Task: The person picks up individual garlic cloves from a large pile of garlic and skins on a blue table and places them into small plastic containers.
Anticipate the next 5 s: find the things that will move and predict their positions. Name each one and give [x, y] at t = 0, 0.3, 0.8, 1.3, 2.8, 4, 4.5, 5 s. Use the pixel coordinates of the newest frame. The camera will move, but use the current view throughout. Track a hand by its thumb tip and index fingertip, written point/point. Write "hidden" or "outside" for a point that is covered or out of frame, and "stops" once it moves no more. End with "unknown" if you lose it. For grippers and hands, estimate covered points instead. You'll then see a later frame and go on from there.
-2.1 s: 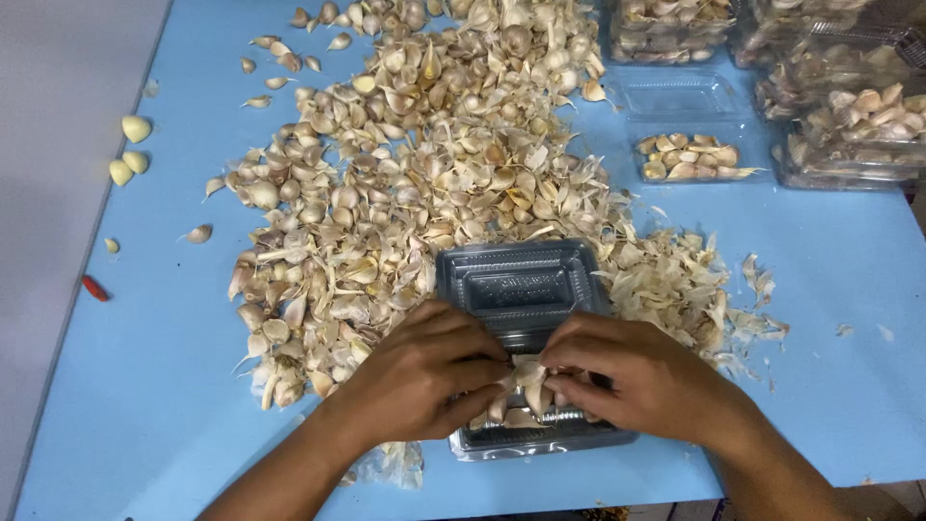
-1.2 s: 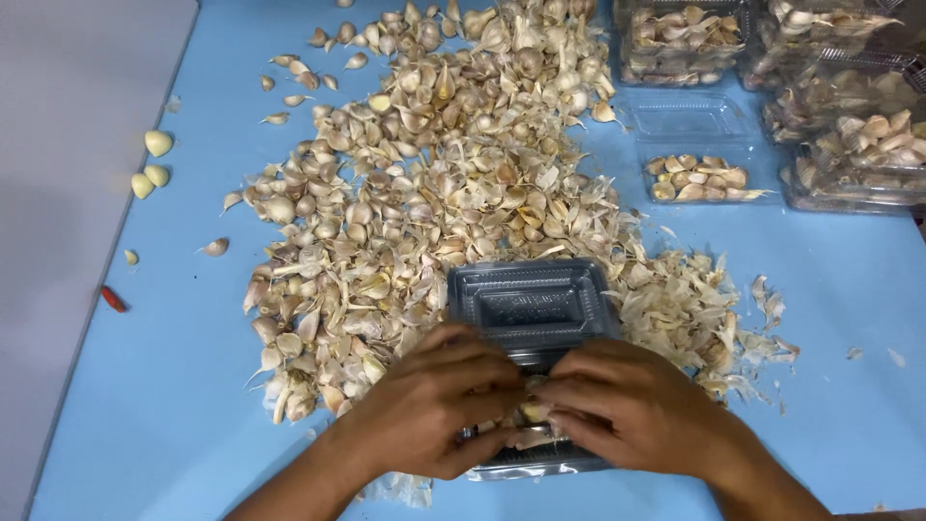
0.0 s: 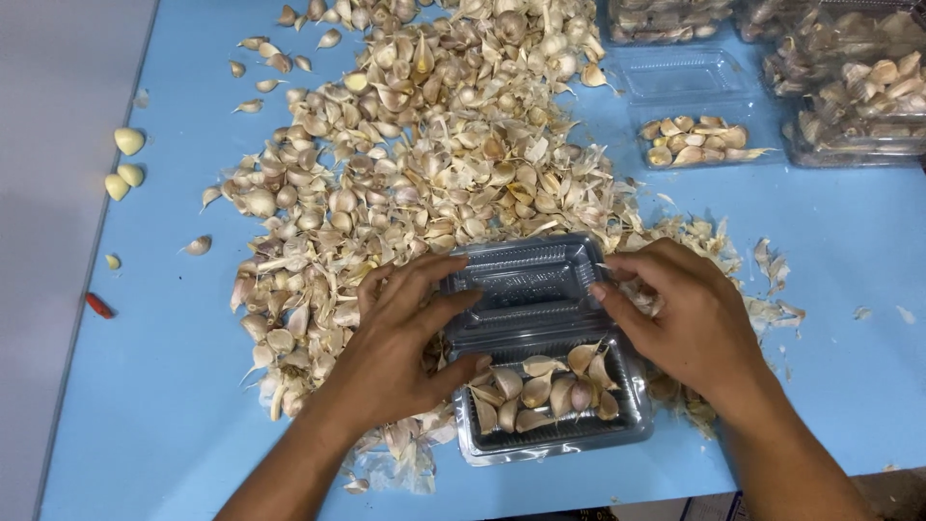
unpeeled garlic clove: hidden hidden hidden hidden [561, 345] [548, 367] [555, 360] [555, 360]
left hand: [486, 368]/[479, 297] [462, 326]/[473, 298] [454, 331]/[470, 299] [452, 330]/[470, 292] [449, 327]/[467, 299] [525, 426]/[521, 398] [456, 316]/[444, 291] [451, 312]/[443, 277]
right hand: [601, 292]/[608, 262] [594, 302]/[593, 272] [514, 149]/[503, 137] [469, 74]/[433, 32] [548, 361]/[529, 351] [569, 380]/[565, 380] [611, 312]/[608, 286] [604, 308]/[603, 273]

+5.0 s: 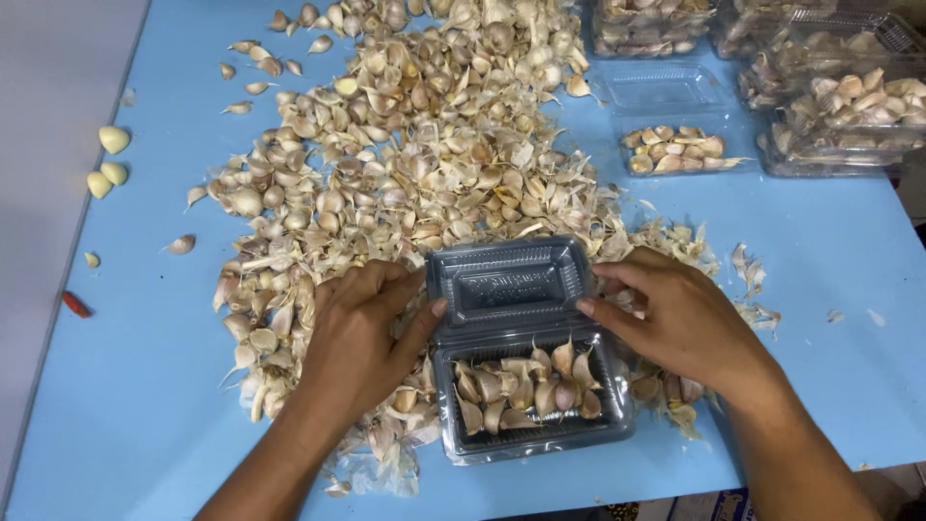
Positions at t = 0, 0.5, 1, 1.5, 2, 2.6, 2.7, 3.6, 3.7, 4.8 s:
clear plastic clamshell container with garlic cloves: [522, 346] [521, 347] [521, 345] [522, 346] [522, 344] [522, 345] [523, 344] [529, 347] [526, 346] [523, 305]
left hand: [437, 310]/[430, 277] [439, 311]/[415, 268] [442, 315]/[424, 274] [442, 317]/[426, 271] [441, 307]/[429, 276] [454, 334]/[440, 329] [454, 335]/[442, 334] [446, 333]/[441, 338] [438, 329]/[443, 335] [426, 323]/[440, 280]
right hand: [588, 309]/[588, 275] [583, 302]/[586, 257] [626, 270]/[618, 260] [588, 281]/[586, 255] [594, 283]/[589, 253] [619, 282]/[612, 271] [641, 262]/[641, 279] [632, 297]/[622, 318] [629, 297]/[619, 316] [615, 288]/[612, 317]

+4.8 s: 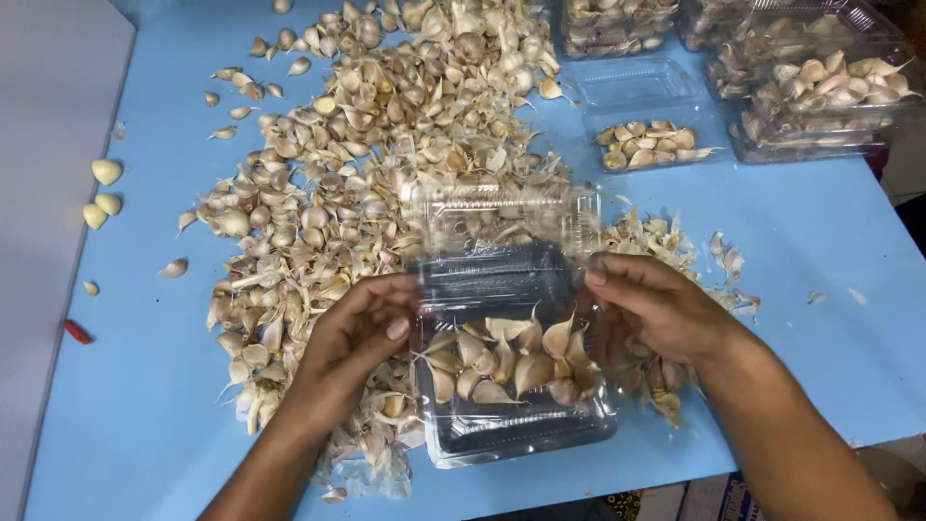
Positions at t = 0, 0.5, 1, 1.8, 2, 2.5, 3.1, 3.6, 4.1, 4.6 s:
clear plastic clamshell container with garlic cloves: [503, 304] [513, 241] [581, 314] [647, 333] [653, 247] [633, 115] [623, 116] [633, 116] [631, 112] [645, 106]
left hand: [405, 327]/[418, 285] [441, 334]/[402, 237] [463, 312]/[458, 250] [624, 204]/[629, 218] [592, 106]/[614, 149] [565, 88]/[570, 80] [563, 106]/[565, 102] [570, 113]/[554, 91] [577, 125]/[570, 94] [663, 135]/[663, 96]
right hand: [588, 282]/[588, 310] [613, 270]/[588, 276] [702, 442]/[652, 358] [720, 279]/[672, 234] [737, 218]/[708, 175] [700, 94]/[694, 72] [699, 74]/[709, 72] [683, 178]/[731, 126] [678, 194]/[700, 156] [679, 203]/[687, 163]

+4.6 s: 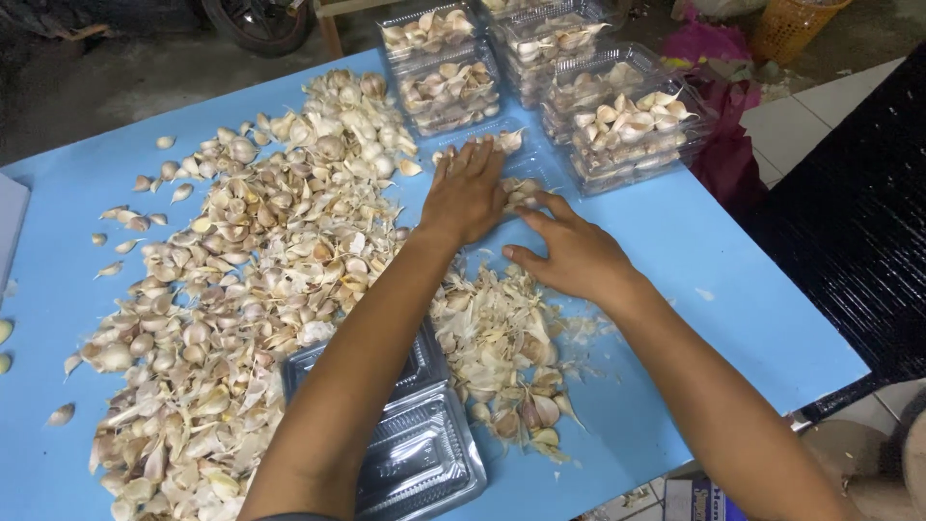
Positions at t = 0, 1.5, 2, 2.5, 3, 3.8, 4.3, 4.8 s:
left hand: [506, 188]/[501, 154] [179, 408]/[167, 377] [124, 426]/[126, 397] [158, 406]/[163, 382] [180, 355]/[189, 345] [203, 358]/[209, 329] [186, 353]/[201, 335] [179, 362]/[196, 346]
right hand: [509, 250]/[518, 211] [402, 310]/[388, 277] [191, 350]/[176, 353] [224, 343]/[207, 334] [239, 351]/[215, 332] [232, 348]/[204, 326] [243, 356]/[221, 327] [236, 356]/[216, 344]

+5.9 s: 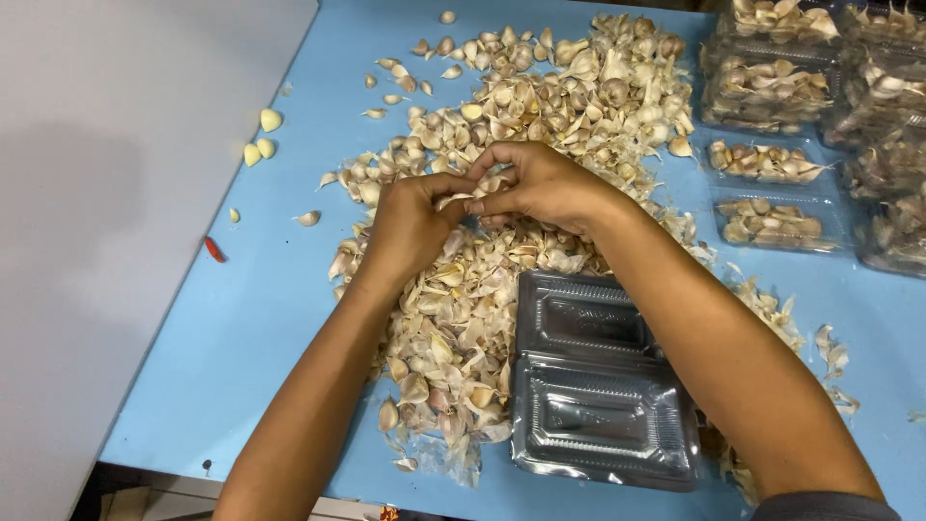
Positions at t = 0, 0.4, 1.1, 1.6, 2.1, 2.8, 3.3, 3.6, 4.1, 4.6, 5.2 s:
small bunch of garlic cloves: [485, 190] [549, 253] [616, 413] [610, 412] [594, 403] stops
left hand: [467, 204]/[480, 184] [536, 260]/[551, 241] [565, 403]/[630, 422] [605, 410]/[606, 400] [601, 385]/[591, 384] [461, 246]/[483, 228] [451, 243]/[462, 228] [463, 248]/[477, 231] [579, 402]/[593, 396] [576, 392]/[593, 379] [580, 395]/[587, 385]
right hand: [475, 212]/[471, 180] [559, 256]/[540, 235] [631, 414]/[631, 415] [642, 417]/[627, 407] [624, 416]/[612, 405] [630, 402]/[615, 388] [523, 222]/[508, 214] [492, 204]/[467, 176] [485, 210]/[454, 176] [485, 202]/[441, 163] [475, 193]/[446, 178]

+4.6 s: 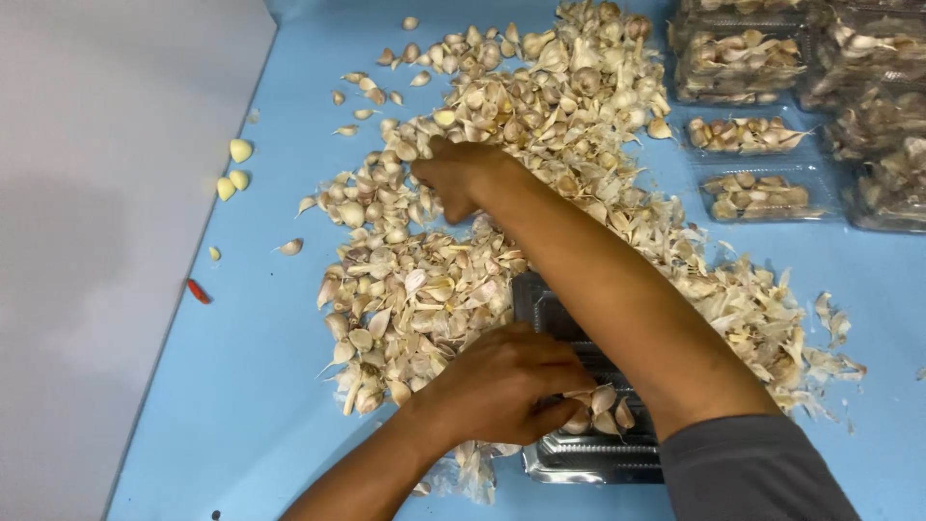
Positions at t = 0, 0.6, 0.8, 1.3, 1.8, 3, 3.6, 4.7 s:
handful of garlic cloves: hidden hidden hidden hidden [456, 188] [573, 264] [614, 382] [605, 371]
left hand: [581, 403]/[596, 387] [585, 406]/[591, 394] [584, 406]/[592, 393] [585, 404]/[588, 392] [582, 404]/[591, 395] [553, 330]/[556, 317] [602, 398]/[603, 396] [616, 389]/[620, 365]
right hand: [468, 214]/[418, 178] [456, 204]/[426, 192] [452, 191]/[422, 190] [444, 196]/[444, 199] [448, 177]/[445, 183] [560, 295]/[529, 258] [619, 401]/[602, 376] [612, 396]/[601, 352]

